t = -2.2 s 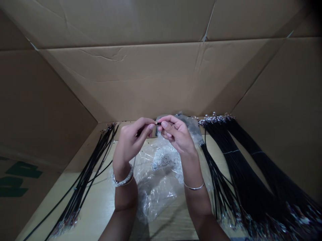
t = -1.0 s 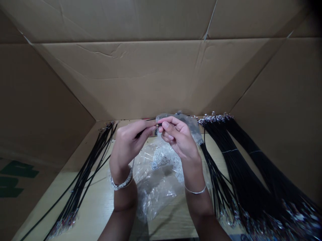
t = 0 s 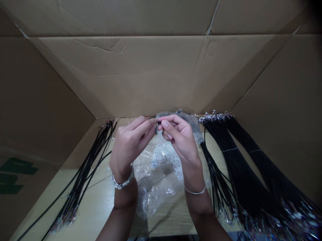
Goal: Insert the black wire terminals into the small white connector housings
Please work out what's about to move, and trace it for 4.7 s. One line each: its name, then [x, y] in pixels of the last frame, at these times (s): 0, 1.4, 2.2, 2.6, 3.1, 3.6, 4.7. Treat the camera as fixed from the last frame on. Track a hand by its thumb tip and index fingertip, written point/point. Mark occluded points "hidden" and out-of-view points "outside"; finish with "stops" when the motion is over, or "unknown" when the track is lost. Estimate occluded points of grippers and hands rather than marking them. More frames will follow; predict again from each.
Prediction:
left hand: [155, 127]/[157, 125] [159, 127]/[161, 127] [157, 126]/[160, 125] [162, 127]/[161, 126] [167, 135]/[162, 120] [161, 130]/[157, 135] [165, 134]/[159, 138]
right hand: [161, 121]/[160, 120] [168, 118]/[164, 122] [165, 118]/[162, 121] [166, 119]/[167, 127] [168, 116]/[170, 130] [162, 123]/[165, 131] [169, 122]/[179, 137]

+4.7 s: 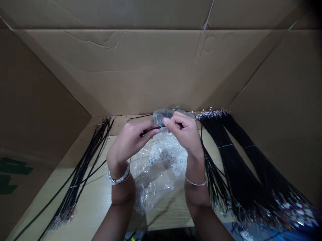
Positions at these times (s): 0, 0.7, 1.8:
black cable with metal terminals: [143, 134] [145, 135] [136, 129]
left hand: [161, 131]/[155, 135] [162, 133]/[158, 134] [153, 123]/[150, 126]
right hand: [165, 118]/[175, 134] [164, 123]/[168, 131] [166, 128]/[164, 138]

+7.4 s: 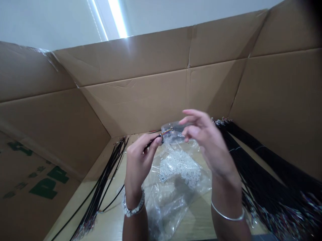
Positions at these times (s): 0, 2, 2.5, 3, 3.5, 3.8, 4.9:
black cable with metal terminals: [149, 145] [155, 165] [157, 164] [157, 161] [159, 153] [163, 149] [156, 142]
small white connector housing: hidden hidden hidden hidden [165, 129] [169, 132] [190, 125]
right hand: [187, 128]/[185, 113] [170, 138]/[173, 142] [169, 139]/[171, 142] [168, 136]/[169, 140] [170, 130]/[168, 138] [172, 127]/[169, 140] [190, 118]/[188, 125]

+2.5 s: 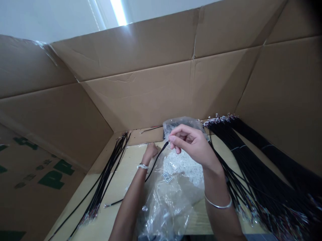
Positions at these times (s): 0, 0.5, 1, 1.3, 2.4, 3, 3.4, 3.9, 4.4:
black cable with metal terminals: [154, 163] [156, 159] [158, 151] [161, 148] [154, 140] [156, 143] stops
small white connector housing: hidden hidden [164, 126] [168, 130] [191, 123] [176, 128] stops
right hand: [168, 138]/[170, 140] [167, 134]/[169, 137] [170, 128]/[167, 135] [171, 125]/[168, 138] [191, 115]/[189, 123] [180, 125]/[178, 129] [178, 130]/[176, 128] stops

